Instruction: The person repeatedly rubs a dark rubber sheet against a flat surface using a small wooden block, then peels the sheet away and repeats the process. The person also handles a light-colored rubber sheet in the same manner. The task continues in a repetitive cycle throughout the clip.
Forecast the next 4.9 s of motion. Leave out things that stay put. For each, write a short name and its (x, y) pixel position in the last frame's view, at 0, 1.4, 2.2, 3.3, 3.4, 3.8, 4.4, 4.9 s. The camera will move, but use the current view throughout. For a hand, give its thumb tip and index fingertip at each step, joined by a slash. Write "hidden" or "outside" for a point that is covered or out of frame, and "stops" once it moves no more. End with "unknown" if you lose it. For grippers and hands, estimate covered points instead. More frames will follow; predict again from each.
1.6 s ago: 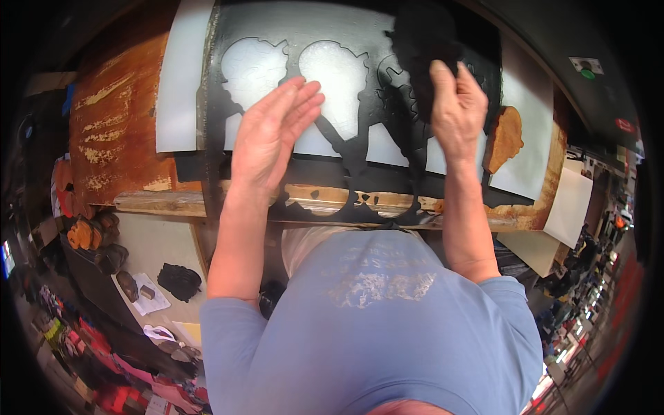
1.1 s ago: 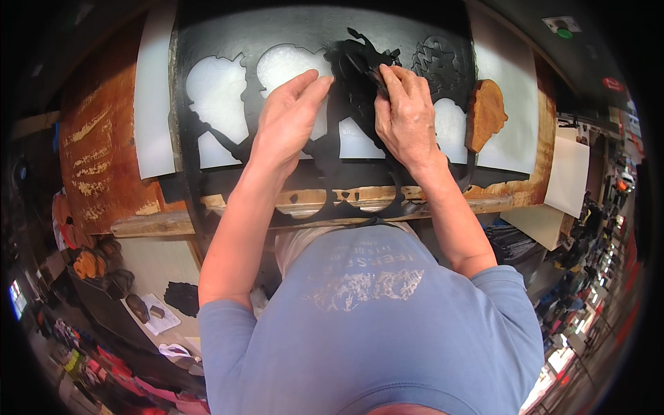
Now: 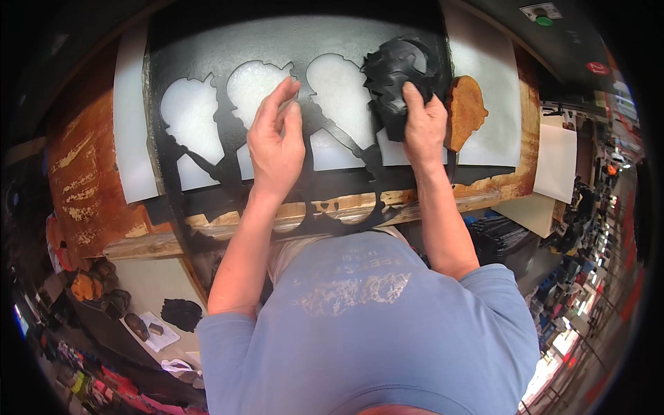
stack of black rubber cut-outs: (400, 81) (410, 58) (452, 66) (404, 83) (398, 82) (347, 117) (332, 128) (333, 132)
left hand: (297, 103)/(288, 78) (359, 56)/(358, 78) (371, 55)/(383, 72) (378, 94)/(359, 45) (367, 98)/(351, 42) (322, 117)/(333, 94) (306, 134)/(296, 103) (316, 152)/(311, 120)
right hand: (408, 84)/(396, 80) (402, 57)/(420, 49) (450, 67)/(445, 71) (399, 112)/(403, 82) (395, 111)/(399, 79) (373, 120)/(360, 100) (370, 169)/(366, 89) (349, 141)/(348, 105)

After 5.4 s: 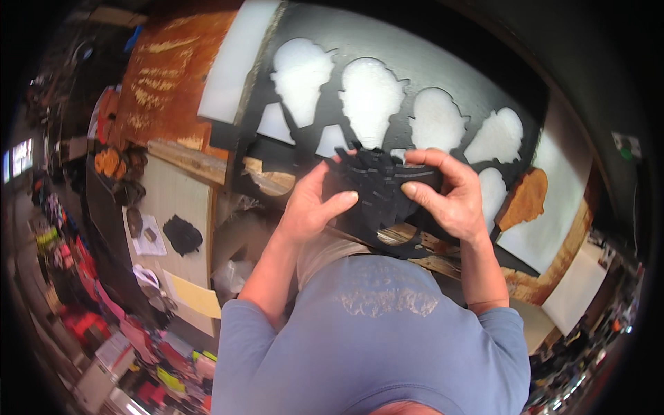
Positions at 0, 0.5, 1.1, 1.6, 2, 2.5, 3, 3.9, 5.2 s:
stack of black rubber cut-outs: (376, 189) (299, 200) (215, 244) (194, 233) (198, 232) (192, 233) (179, 237) stops
wooden cutting die block: (524, 199) (524, 199) (524, 199) (524, 199) (524, 199) (524, 199) (524, 199) (536, 212) (545, 230)
left hand: (354, 195)/(355, 153) (266, 212)/(263, 174) (202, 254)/(198, 237) (182, 243)/(182, 243) (188, 250)/(186, 252) (180, 245)/(185, 233) (168, 210)/(169, 198) (448, 150)/(459, 129) (466, 141)/(474, 121)
right hand: (406, 190)/(405, 159) (311, 201)/(311, 183) (196, 246)/(195, 235) (202, 213)/(204, 205) (215, 220)/(216, 213) (245, 217)/(244, 209) (425, 171)/(444, 156) (517, 216)/(546, 201) (619, 257)/(618, 252)

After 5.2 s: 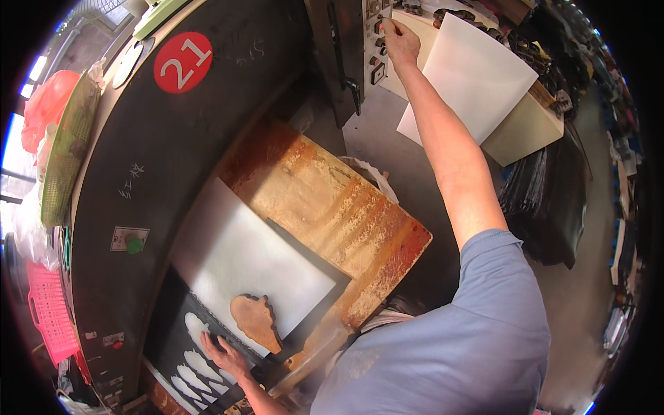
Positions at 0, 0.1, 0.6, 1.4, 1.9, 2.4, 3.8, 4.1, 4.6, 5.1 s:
wooden cutting die block: (254, 321) (254, 321) (254, 321) (254, 321) (254, 321) (247, 322) (337, 239) (325, 264) stops
large black rubber sheet with holes: (197, 351) (197, 351) (197, 351) (197, 351) (209, 355) (211, 352) (217, 350) (215, 359) (224, 351) (232, 341)
left hand: (218, 339)/(205, 333) (218, 340)/(205, 334) (218, 338)/(205, 334) (222, 336)/(207, 331) (219, 334)/(210, 331) (225, 323)/(217, 321) (272, 321)/(268, 311) (253, 357)/(241, 343) (204, 387)/(203, 387) (197, 373)/(192, 372)
right hand: (385, 22)/(385, 23) (380, 17)/(380, 19) (384, 7)/(386, 6) (389, 7)/(393, 7) (343, 24)/(347, 22) (258, 325)/(236, 288) (341, 230)/(330, 184) (320, 244)/(322, 214) (299, 288)/(297, 276) (333, 237)/(335, 221)

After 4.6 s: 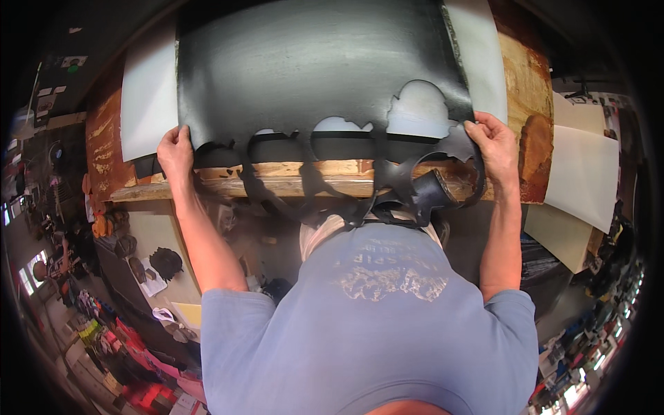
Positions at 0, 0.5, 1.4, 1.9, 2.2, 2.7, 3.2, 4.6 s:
wooden cutting die block: (535, 153) (535, 153) (473, 78) (166, 93) (175, 85) (184, 81) (189, 82) hidden
large black rubber sheet with holes: (324, 88) (331, 92) (318, 86) (302, 50) stops
left hand: (184, 126)/(178, 127) (199, 101)/(192, 97) (200, 103)/(197, 95) (186, 110)/(183, 97) (200, 104)/(194, 84) (199, 107)/(197, 92) (189, 103)/(190, 91) (209, 83)/(209, 90)
right hand: (466, 124)/(464, 115) (514, 130)/(520, 125) (476, 86)/(499, 57) (244, 92)/(195, 99) (228, 115)/(239, 58) (245, 113)/(222, 72) (233, 110)/(215, 68) (615, 142)/(608, 136)

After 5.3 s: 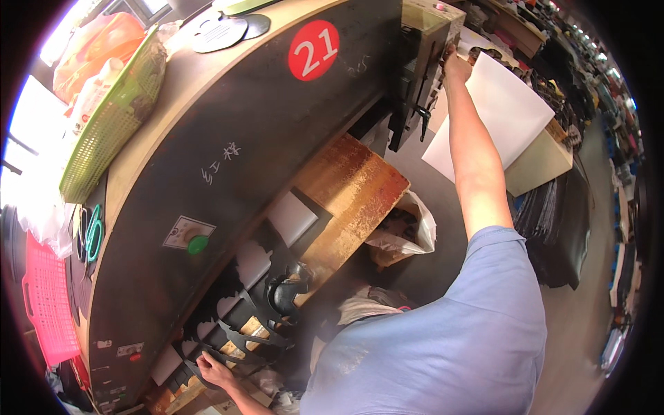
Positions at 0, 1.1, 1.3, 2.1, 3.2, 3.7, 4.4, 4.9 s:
wooden cutting die block: hidden hidden hidden hidden (195, 329) (217, 302) (215, 303) (219, 312)
left hand: (203, 352)/(207, 356) (203, 349)/(208, 354) (205, 349)/(211, 355) (202, 328)/(207, 334) (202, 359)/(192, 352) (204, 348)/(194, 340) (235, 365)/(228, 360) (239, 354)/(237, 352)
right hand: (450, 44)/(444, 60) (456, 47)/(455, 66) (454, 63)/(446, 67) (267, 243)/(273, 241) (206, 344)/(190, 315) (228, 324)/(207, 295) (228, 323)/(209, 296) (249, 215)/(261, 215)

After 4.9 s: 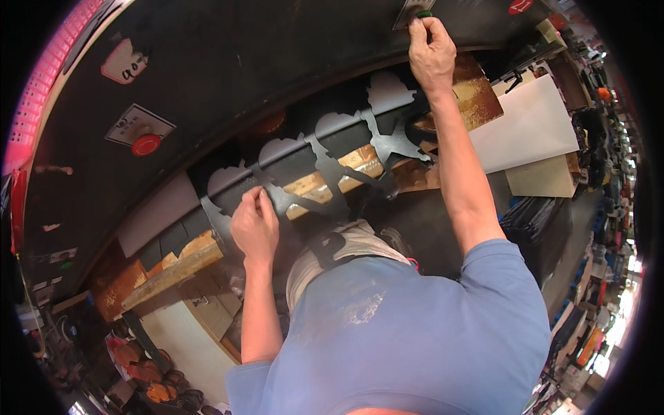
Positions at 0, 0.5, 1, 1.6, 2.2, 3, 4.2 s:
wooden cutting die block: (265, 127) hidden hidden (263, 97) (283, 104) (314, 89) hidden
left hand: (262, 193)/(259, 190) (261, 183)/(257, 184) (266, 190)/(260, 187) (226, 153)/(214, 136) (226, 155)/(216, 138) (225, 149)/(217, 135) (292, 173)/(286, 175)
right hand: (413, 23)/(415, 33) (378, 110)/(385, 117) (375, 108)/(379, 114) (269, 125)/(266, 89) (305, 137)/(281, 94) (321, 118)/(310, 83) (398, 107)/(403, 113)

